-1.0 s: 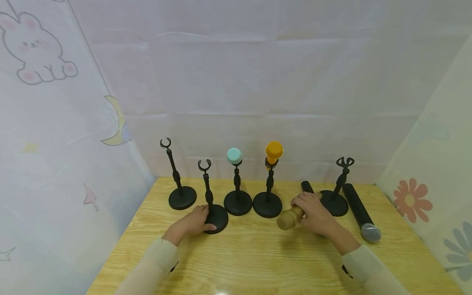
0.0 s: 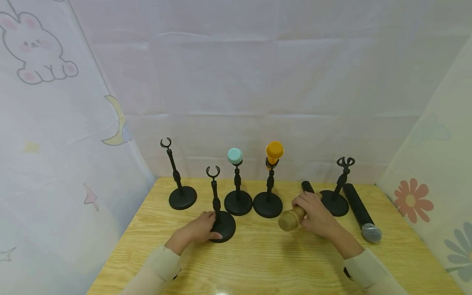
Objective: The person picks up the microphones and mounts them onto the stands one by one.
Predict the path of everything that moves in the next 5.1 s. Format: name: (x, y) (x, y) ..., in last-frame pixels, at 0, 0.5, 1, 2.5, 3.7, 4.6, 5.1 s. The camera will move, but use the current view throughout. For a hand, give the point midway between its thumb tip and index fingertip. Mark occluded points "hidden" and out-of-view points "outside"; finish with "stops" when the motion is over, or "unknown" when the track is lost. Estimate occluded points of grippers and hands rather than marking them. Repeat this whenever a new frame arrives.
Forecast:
black microphone stand: (218, 205) (222, 209) (228, 214) (251, 230) (262, 237) (266, 239) (267, 240)
gold microphone: (297, 214) (297, 214) (297, 214) (301, 213) (302, 205) (295, 201) (282, 201)
right hand: (302, 214) (303, 214) (301, 213) (299, 210) (291, 201) (281, 198) (272, 198)

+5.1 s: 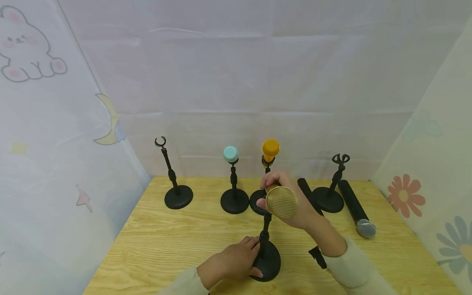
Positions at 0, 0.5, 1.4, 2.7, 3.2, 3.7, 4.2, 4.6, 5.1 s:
gold microphone: (279, 199) (273, 196) (273, 201) (274, 209) stops
right hand: (268, 197) (264, 198) (263, 197) (261, 202) (260, 205) (262, 204) (264, 198) (273, 203) (285, 207)

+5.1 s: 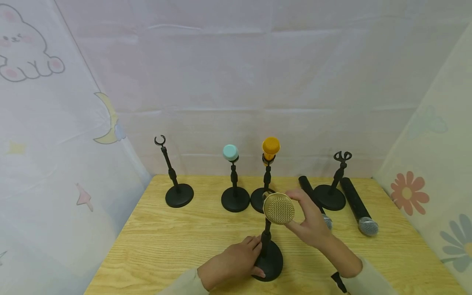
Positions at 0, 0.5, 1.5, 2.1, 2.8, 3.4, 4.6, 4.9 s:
left hand: (269, 262) (269, 262) (261, 244) (269, 237) (277, 240) stops
right hand: (285, 206) (279, 219) (274, 244) (269, 258) (270, 262) stops

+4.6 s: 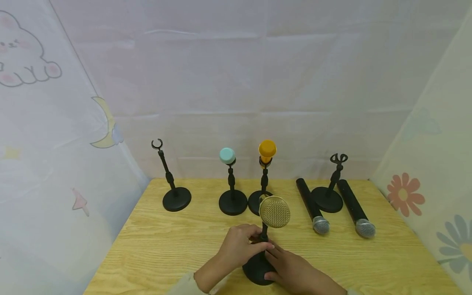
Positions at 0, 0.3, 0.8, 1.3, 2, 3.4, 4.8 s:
black microphone stand: (263, 240) (264, 240) (262, 249) stops
gold microphone: (272, 209) (272, 209) (270, 223) stops
left hand: (275, 243) (275, 243) (275, 241) (274, 245) (274, 242) (275, 246) (264, 260)

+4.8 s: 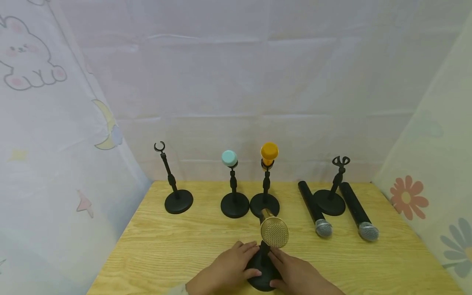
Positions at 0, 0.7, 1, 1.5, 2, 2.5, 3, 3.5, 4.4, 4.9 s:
black microphone stand: (264, 256) (264, 253) (261, 249) (254, 244) (246, 240) (241, 235) (233, 230) (226, 225) (217, 218) (211, 212)
gold microphone: (273, 229) (270, 227) (267, 223) (257, 219) (247, 215) (239, 211) (230, 206) (221, 202) (210, 194) (205, 189)
left hand: (266, 263) (266, 267) (264, 265) (257, 261) (251, 258) (245, 254) (239, 248) (232, 244) (223, 238) (218, 233)
right hand: (273, 273) (272, 271) (268, 268) (262, 264) (256, 260) (251, 256) (244, 251) (237, 247) (228, 240) (223, 235)

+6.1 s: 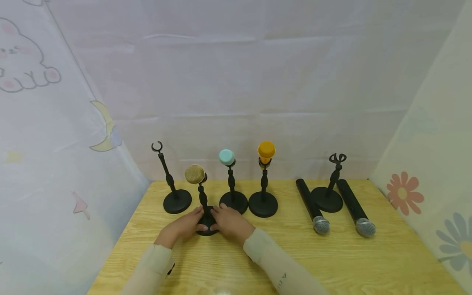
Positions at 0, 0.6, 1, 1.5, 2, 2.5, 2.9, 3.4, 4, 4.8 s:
black microphone stand: (204, 199) (201, 195) (200, 194) (199, 190) (199, 188) stops
gold microphone: (196, 175) (194, 171) (193, 168) (192, 166) (192, 164) (193, 161) stops
left hand: (210, 219) (208, 215) (207, 212) (206, 209) (206, 207) (206, 205) (207, 204) (206, 203) (192, 208) (179, 205)
right hand: (214, 221) (212, 217) (211, 214) (211, 211) (211, 209) (211, 206) (211, 206) (214, 206) (220, 211) (257, 216)

